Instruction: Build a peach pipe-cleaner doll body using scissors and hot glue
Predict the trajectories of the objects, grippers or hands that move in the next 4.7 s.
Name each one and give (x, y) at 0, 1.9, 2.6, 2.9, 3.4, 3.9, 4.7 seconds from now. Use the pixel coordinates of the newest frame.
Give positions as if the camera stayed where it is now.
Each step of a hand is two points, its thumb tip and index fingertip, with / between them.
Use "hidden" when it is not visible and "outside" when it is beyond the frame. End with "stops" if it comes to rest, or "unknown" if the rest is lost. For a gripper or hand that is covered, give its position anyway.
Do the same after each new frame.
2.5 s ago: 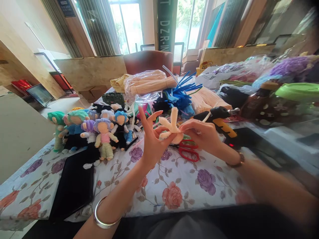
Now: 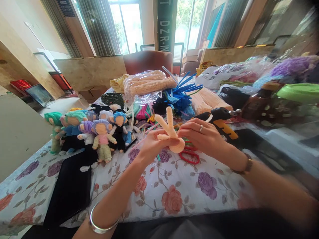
peach pipe-cleaner doll body: (173, 135) (171, 133) (170, 133) (172, 134) (176, 140) (180, 146) (174, 137)
left hand: (180, 141)/(177, 138) (176, 135)/(176, 132) (177, 136)/(175, 133) (179, 138)/(176, 138) (182, 144)/(181, 144) (186, 152)/(184, 149) (179, 141)/(177, 136)
right hand: (184, 134)/(178, 137) (182, 134)/(180, 139) (181, 134)/(176, 136) (184, 131)/(179, 136) (187, 133)/(183, 137) (182, 141)/(182, 142) (181, 141)/(174, 138)

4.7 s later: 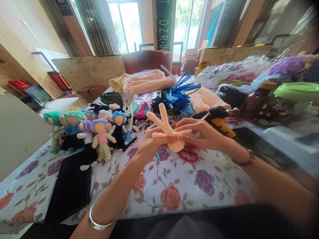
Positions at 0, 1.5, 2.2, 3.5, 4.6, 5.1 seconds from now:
left hand: (177, 139)/(176, 134) (178, 138)/(175, 140) (175, 133)/(173, 131) (175, 133)/(172, 135) (175, 133)/(173, 134) (178, 139)/(176, 141)
right hand: (180, 139)/(173, 136) (177, 133)/(176, 137) (179, 126)/(174, 126) (177, 131)/(175, 135) (183, 135)/(177, 136) (182, 137)/(180, 140)

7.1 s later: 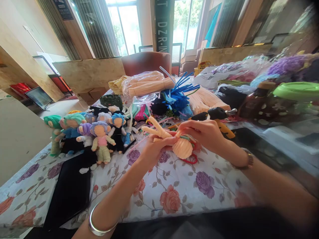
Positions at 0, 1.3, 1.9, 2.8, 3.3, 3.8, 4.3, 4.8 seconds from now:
peach pipe-cleaner doll body: (175, 141) (175, 147) (173, 145) (170, 150) (165, 149) (165, 149) (166, 149) (169, 151)
left hand: (178, 138)/(176, 135) (175, 144)/(175, 146) (173, 139)/(171, 137) (166, 138)/(169, 141) (165, 138)/(169, 139) (165, 141)/(170, 137) (167, 148)/(160, 138) (167, 148)/(168, 151)
right hand: (181, 128)/(178, 131) (175, 139)/(173, 139) (169, 134)/(166, 132) unknown

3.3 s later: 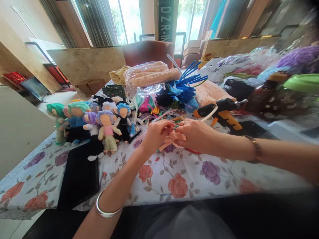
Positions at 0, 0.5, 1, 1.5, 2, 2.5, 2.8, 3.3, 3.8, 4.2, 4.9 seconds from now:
peach pipe-cleaner doll body: (171, 139) (172, 139) (172, 138) (175, 140) (176, 142) (176, 142) (176, 142) (176, 142) (176, 142) (176, 143) (169, 127)
left hand: (171, 128)/(176, 129) (171, 131)/(176, 127) (173, 138)/(166, 128) (174, 138)/(174, 140) (172, 139)/(173, 141) (172, 139)/(174, 140) (172, 137)/(174, 139) (172, 138)/(174, 140) (172, 141)/(174, 140) (173, 137)/(172, 136) (172, 124)/(172, 124)
right hand: (177, 138)/(181, 139) (174, 137)/(180, 142) (177, 137)/(180, 141) (177, 134)/(181, 139) (174, 134)/(174, 140) (173, 132)/(173, 138) (173, 132)/(174, 138) (173, 136)/(172, 139) (173, 134)/(173, 137) (175, 130)/(173, 134) (184, 123)/(178, 125)

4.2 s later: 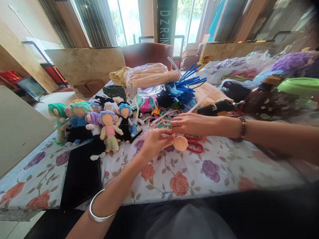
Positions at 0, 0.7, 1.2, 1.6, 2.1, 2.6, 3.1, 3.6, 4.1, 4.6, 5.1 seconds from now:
peach pipe-cleaner doll body: (177, 142) (171, 127) (167, 129) (167, 130) (169, 128) (173, 125) (176, 126) (177, 128) (174, 129) (171, 128) (170, 128)
left hand: (174, 137)/(173, 136) (174, 124)/(174, 124) (173, 126)/(171, 124) (174, 127)/(172, 126) (175, 125)/(174, 122) (179, 122)/(179, 120) (183, 124)/(183, 121) (185, 128)/(183, 121) (186, 129)/(178, 122) (182, 127)/(177, 126) (180, 127)/(177, 126)
right hand: (176, 130)/(174, 133) (185, 123)/(179, 125) (182, 129)/(176, 128) (181, 128)/(176, 129) (180, 126)/(176, 126) (184, 123)/(180, 126) (187, 119)/(184, 123) (190, 120)/(184, 124) (185, 126)/(181, 128) (182, 127)/(178, 129) (181, 128)/(176, 130)

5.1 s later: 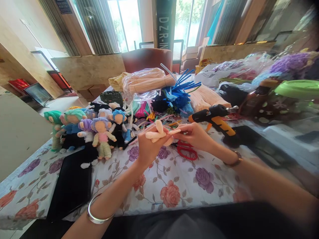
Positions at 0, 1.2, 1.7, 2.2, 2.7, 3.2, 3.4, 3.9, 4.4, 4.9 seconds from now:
peach pipe-cleaner doll body: (162, 135) (163, 135) (165, 135) (165, 137) (167, 133) (164, 134) (164, 135) (168, 143) (166, 137) (164, 135)
left hand: (172, 134)/(168, 134) (170, 132)/(163, 128) (172, 132)/(166, 128) (172, 132)/(167, 128) (173, 132)/(171, 130) (170, 130)/(169, 131) (170, 132)/(169, 135) (178, 142)/(174, 143) (173, 135)/(172, 136) (170, 132)/(171, 132)
right hand: (173, 135)/(169, 137) (173, 129)/(170, 124) (174, 128)/(174, 132) (173, 130)/(173, 134) (175, 125)/(174, 128) (174, 131)/(171, 132) (177, 131)/(172, 134) (179, 130)/(177, 135) (174, 133)/(174, 139) (175, 135)/(170, 137)

